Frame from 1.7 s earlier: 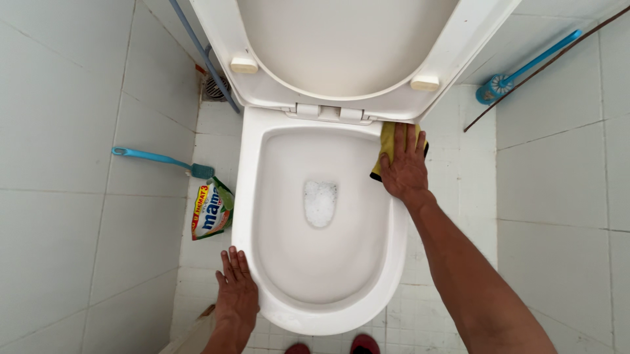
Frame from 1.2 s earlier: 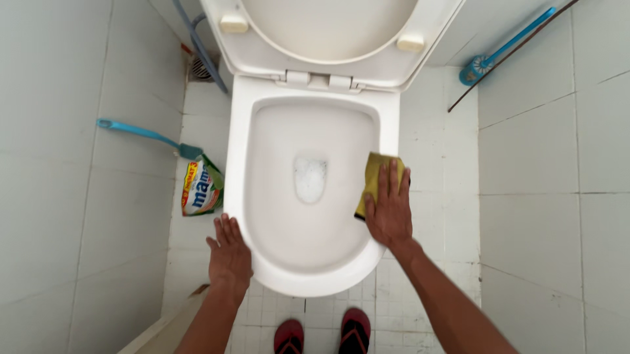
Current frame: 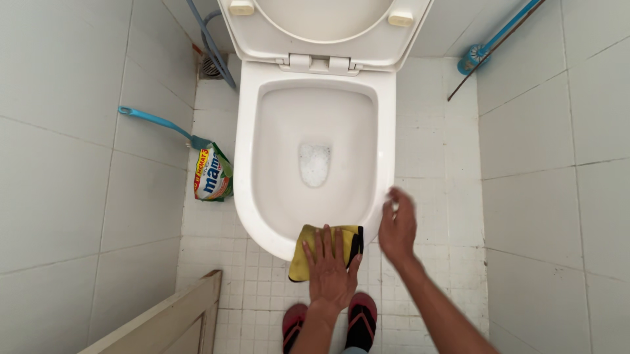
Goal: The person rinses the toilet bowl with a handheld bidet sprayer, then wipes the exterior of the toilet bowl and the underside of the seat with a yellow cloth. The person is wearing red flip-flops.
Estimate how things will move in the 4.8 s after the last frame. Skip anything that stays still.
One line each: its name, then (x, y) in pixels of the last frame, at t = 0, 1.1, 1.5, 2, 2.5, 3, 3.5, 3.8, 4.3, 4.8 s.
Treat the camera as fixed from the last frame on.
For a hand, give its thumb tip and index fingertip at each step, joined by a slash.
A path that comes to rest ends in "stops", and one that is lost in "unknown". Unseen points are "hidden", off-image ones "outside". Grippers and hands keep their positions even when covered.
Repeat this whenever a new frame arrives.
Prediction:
yellow cloth with black trim: (325, 251) (279, 239) (326, 249) (259, 218) (246, 161) (249, 106) (249, 89) (249, 90) (239, 140) (240, 159)
left hand: (358, 253)/(337, 225) (297, 232)/(270, 215) (348, 249)/(323, 230) (275, 211)/(251, 188) (261, 149)/(240, 127) (262, 91)/(238, 74) (256, 61)/(229, 67) (253, 65)/(233, 72) (246, 122)/(224, 113) (258, 158)/(234, 136)
right hand: (389, 203)/(392, 190) (382, 182)/(402, 170) (382, 182)/(401, 170) (382, 181)/(402, 170) (384, 181)/(401, 170) stops

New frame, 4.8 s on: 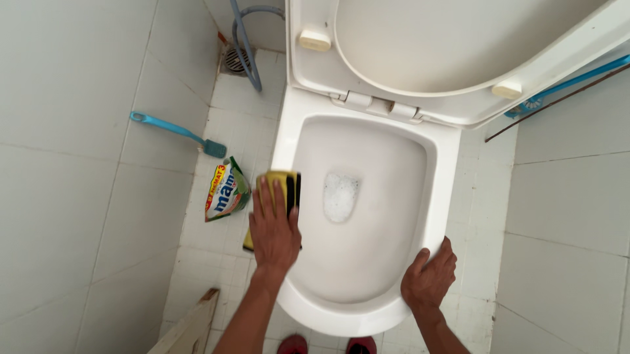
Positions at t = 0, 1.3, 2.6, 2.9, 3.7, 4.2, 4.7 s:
yellow cloth with black trim: (275, 208) (273, 229) (278, 204) (276, 258) (278, 212) (277, 209) (289, 295)
left hand: (294, 210)/(271, 182) (288, 235)/(266, 207) (291, 208)/(275, 177) (293, 266)/(270, 239) (292, 214)/(277, 183) (291, 217)/(276, 184) (313, 299)/(286, 275)

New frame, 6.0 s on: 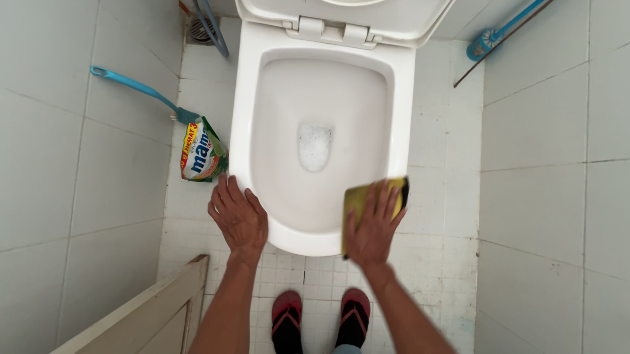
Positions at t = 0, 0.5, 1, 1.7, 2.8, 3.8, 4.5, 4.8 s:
yellow cloth with black trim: (373, 213) (394, 177) (337, 233) (382, 186) (398, 88) (379, 191) (389, 154) (389, 152)
left hand: (248, 192)/(233, 177) (241, 187)/(226, 171) (242, 182)/(229, 169) (237, 184)/(226, 173) (234, 184)/(220, 173) (234, 174)/(222, 165) (237, 178)/(226, 171) (236, 181)/(223, 172)
right hand: (352, 208)/(377, 182) (383, 169)/(409, 143) (313, 235)/(332, 212) (364, 183)/(390, 152) (382, 85)/(408, 53) (367, 190)/(397, 163) (377, 149)/(403, 120) (377, 148)/(404, 119)

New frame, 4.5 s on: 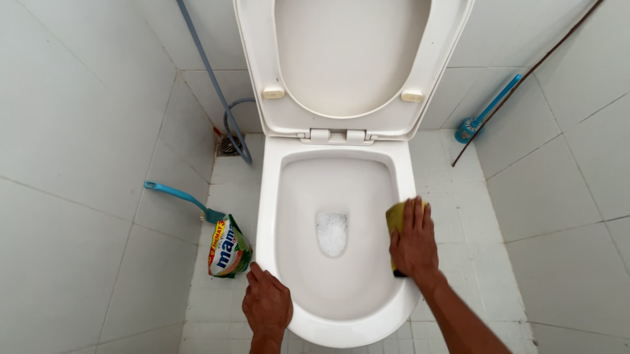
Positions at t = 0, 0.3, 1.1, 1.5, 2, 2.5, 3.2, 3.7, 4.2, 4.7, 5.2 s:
yellow cloth with black trim: (407, 235) (406, 233) (405, 283) (404, 225) (397, 183) (399, 186) (403, 295) (408, 242) (398, 185) (398, 171) (402, 217)
right hand: (394, 232)/(412, 203) (395, 230)/(413, 202) (393, 282)/(412, 251) (392, 222)/(403, 195) (386, 184)/(395, 159) (389, 185)/(399, 157) (388, 294)/(409, 264) (397, 237)/(413, 208) (389, 181)/(407, 157) (388, 162)/(408, 143) (394, 219)/(411, 188)

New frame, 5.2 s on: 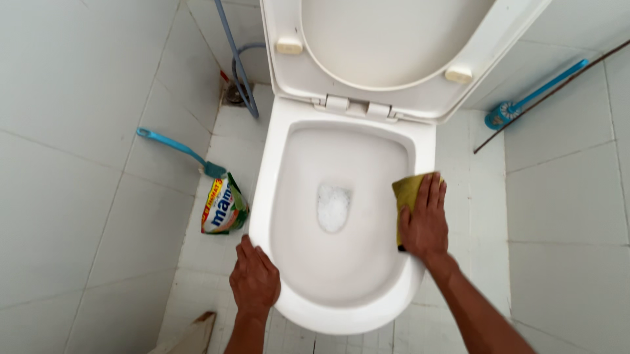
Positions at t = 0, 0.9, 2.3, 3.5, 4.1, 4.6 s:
yellow cloth with black trim: (414, 207) (322, 316) (266, 235) (277, 143) (264, 235) (263, 217)
left hand: (259, 249)/(249, 237) (257, 252)/(244, 240) (278, 227)/(257, 197) (291, 138)/(268, 110) (274, 233)/(249, 206) (275, 209)/(254, 183)
right hand: (405, 208)/(432, 178) (300, 318)/(318, 286) (399, 243)/(427, 223) (392, 239)/(425, 220) stops

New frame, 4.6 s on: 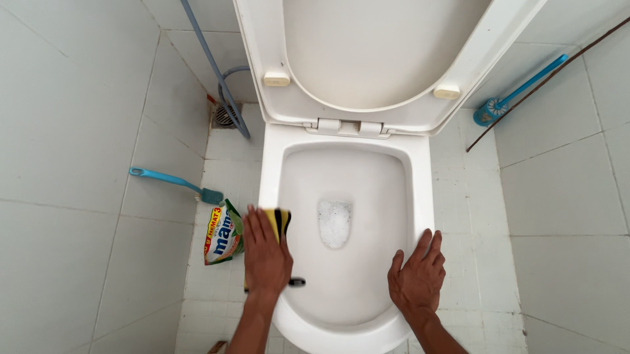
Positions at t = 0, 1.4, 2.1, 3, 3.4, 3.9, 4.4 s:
yellow cloth with black trim: (269, 244) (270, 223) (273, 163) (268, 219) (267, 246) (272, 169) (273, 156)
left hand: (280, 235)/(257, 211) (284, 220)/(259, 197) (290, 161)/(268, 134) (281, 218)/(259, 193) (283, 245)/(263, 218) (290, 167)/(280, 139) (279, 151)/(259, 133)

